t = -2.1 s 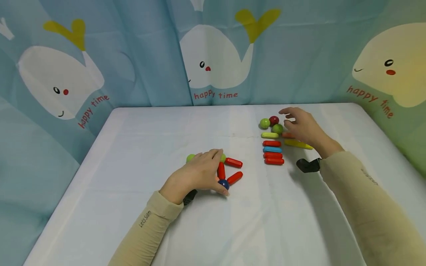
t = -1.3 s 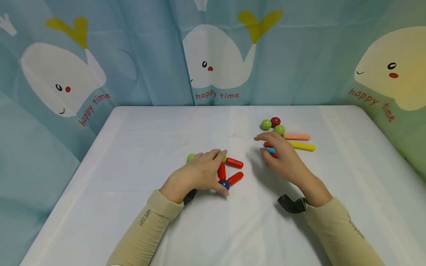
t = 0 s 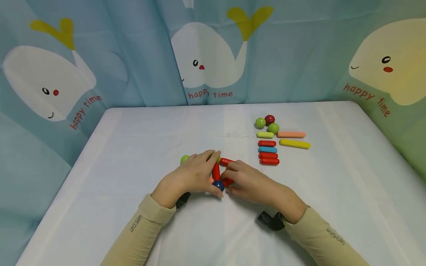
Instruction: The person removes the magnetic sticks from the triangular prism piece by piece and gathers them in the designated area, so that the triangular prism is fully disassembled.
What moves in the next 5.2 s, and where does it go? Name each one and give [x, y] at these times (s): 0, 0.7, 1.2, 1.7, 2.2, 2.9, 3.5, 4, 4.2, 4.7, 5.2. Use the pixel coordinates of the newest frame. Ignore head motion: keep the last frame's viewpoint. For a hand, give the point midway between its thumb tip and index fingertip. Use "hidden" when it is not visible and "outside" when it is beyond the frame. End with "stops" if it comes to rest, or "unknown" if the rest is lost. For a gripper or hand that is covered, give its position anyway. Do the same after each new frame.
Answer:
short red magnetic stick: [228, 182] [236, 181] [264, 165] [268, 165] [265, 164] [274, 164] stops
short red magnetic stick: [228, 162] [228, 162] [228, 162] [228, 162] [228, 162] [239, 169] [242, 172] [255, 166] [262, 165] [266, 166] [267, 168]
short red magnetic stick: [216, 171] [216, 171] [216, 171] [216, 171] [216, 171] [226, 178] [228, 181] [227, 177] [224, 172] stops
dark blue magnetic ball: [218, 186] [218, 186] [218, 186] [218, 186] [218, 186] [228, 193] [230, 197] [229, 193] [228, 186] stops
green magnetic ball: [218, 160] [218, 160] [218, 160] [218, 160] [218, 160] [228, 164] [230, 167] [228, 163] [223, 159] stops
green magnetic ball: [185, 160] [185, 160] [185, 160] [185, 160] [185, 160] [195, 162] [198, 164] [195, 164] [190, 163] hidden hidden
long peach magnetic stick: [211, 180] [211, 180] [211, 180] [211, 180] [211, 180] [221, 186] [223, 189] [221, 186] [220, 181] [214, 179] [215, 179]
right hand: [233, 187] [240, 186] [271, 169] [275, 166] [272, 165] [241, 170] [245, 173] [258, 168] [267, 168] [274, 169] [275, 169]

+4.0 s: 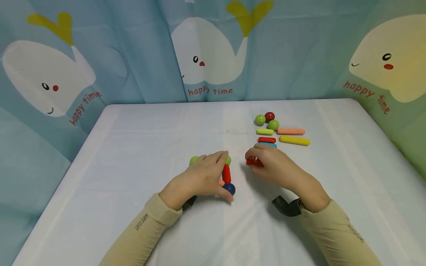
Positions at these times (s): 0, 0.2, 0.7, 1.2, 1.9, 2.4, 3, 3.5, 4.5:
short red magnetic stick: [254, 163] [262, 162] [266, 163] [266, 165] [270, 166] stops
short red magnetic stick: [227, 174] [224, 169] [222, 169] [224, 169] [231, 164] stops
dark blue magnetic ball: [229, 189] [228, 183] [226, 184] [228, 184] [244, 172] [243, 172] [242, 175] [242, 176] [253, 166]
green magnetic ball: [228, 160] [223, 156] stops
long peach magnetic stick: [221, 183] [219, 178] [214, 176] [215, 176] [225, 175] stops
left hand: [238, 175] [236, 169] [228, 167] [229, 167] [233, 166] [237, 172] [237, 174] [235, 174] [233, 169]
right hand: [257, 165] [266, 165] [273, 165] [274, 165] [249, 176] [246, 176] [245, 178] [249, 180] [258, 170]

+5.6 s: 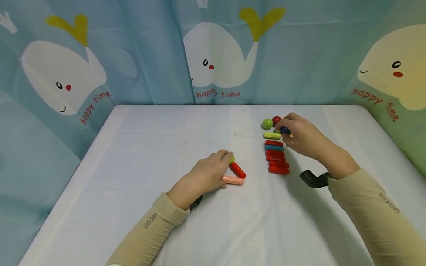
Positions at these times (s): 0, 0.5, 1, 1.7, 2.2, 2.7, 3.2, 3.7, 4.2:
short red magnetic stick: [238, 170] [238, 170] [238, 170] [238, 170] [238, 170] [235, 169] [240, 167] [246, 169] [254, 166]
dark blue magnetic ball: [285, 130] [293, 120] [291, 122] [288, 124] stops
right hand: [289, 134] [299, 123] [297, 123] [293, 123] [271, 139] [247, 169] [245, 168] [249, 171] [258, 168]

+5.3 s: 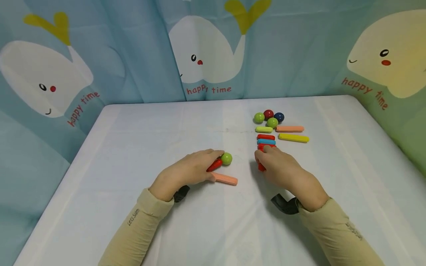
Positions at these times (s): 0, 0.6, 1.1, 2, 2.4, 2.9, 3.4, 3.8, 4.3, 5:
green magnetic ball: [226, 159] [232, 163] [233, 164] [235, 169] [237, 170] [243, 165] [245, 164] [251, 154] [267, 137] [281, 121]
long peach magnetic stick: [224, 179] [226, 183] [226, 184] [227, 189] [226, 192] [222, 194] [225, 186] [226, 181] stops
short red magnetic stick: [214, 166] [221, 167] [222, 167] [224, 171] [224, 174] [221, 174] [221, 168] stops
left hand: [228, 167] [233, 167] [228, 168] [232, 175] [231, 176] [230, 178] [230, 176] stops
right hand: [272, 168] [269, 171] [258, 166] [238, 172] [242, 172] [247, 168] [248, 166] [255, 156] [270, 139] [284, 125]

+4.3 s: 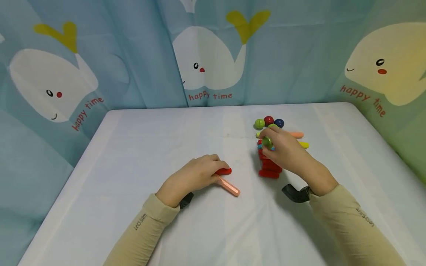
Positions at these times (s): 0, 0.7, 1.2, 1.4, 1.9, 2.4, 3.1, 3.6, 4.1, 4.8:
green magnetic ball: [267, 142] [281, 126] [291, 121] [289, 121] [287, 126] [283, 128] stops
left hand: [234, 177] [232, 178] [231, 178] [231, 178] [232, 178] [232, 179] [225, 174] [220, 174] [219, 175] [224, 177]
right hand: [270, 144] [284, 130] [293, 123] [291, 124] [291, 126] [294, 124] [287, 121] [272, 134] [242, 167] [230, 183]

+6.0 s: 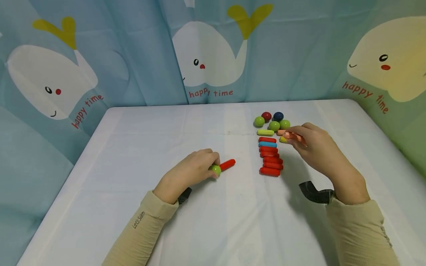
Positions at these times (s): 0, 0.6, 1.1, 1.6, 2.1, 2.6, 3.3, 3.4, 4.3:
long peach magnetic stick: [295, 137] [295, 144] [291, 148] [295, 149] stops
short red magnetic stick: [228, 165] [228, 164] [227, 164] [228, 165] [233, 171] [232, 175] [244, 177] [247, 177] [264, 175]
right hand: [295, 139] [300, 144] [297, 149] [287, 145] [242, 172] [235, 180] [250, 183] [253, 182] [272, 176]

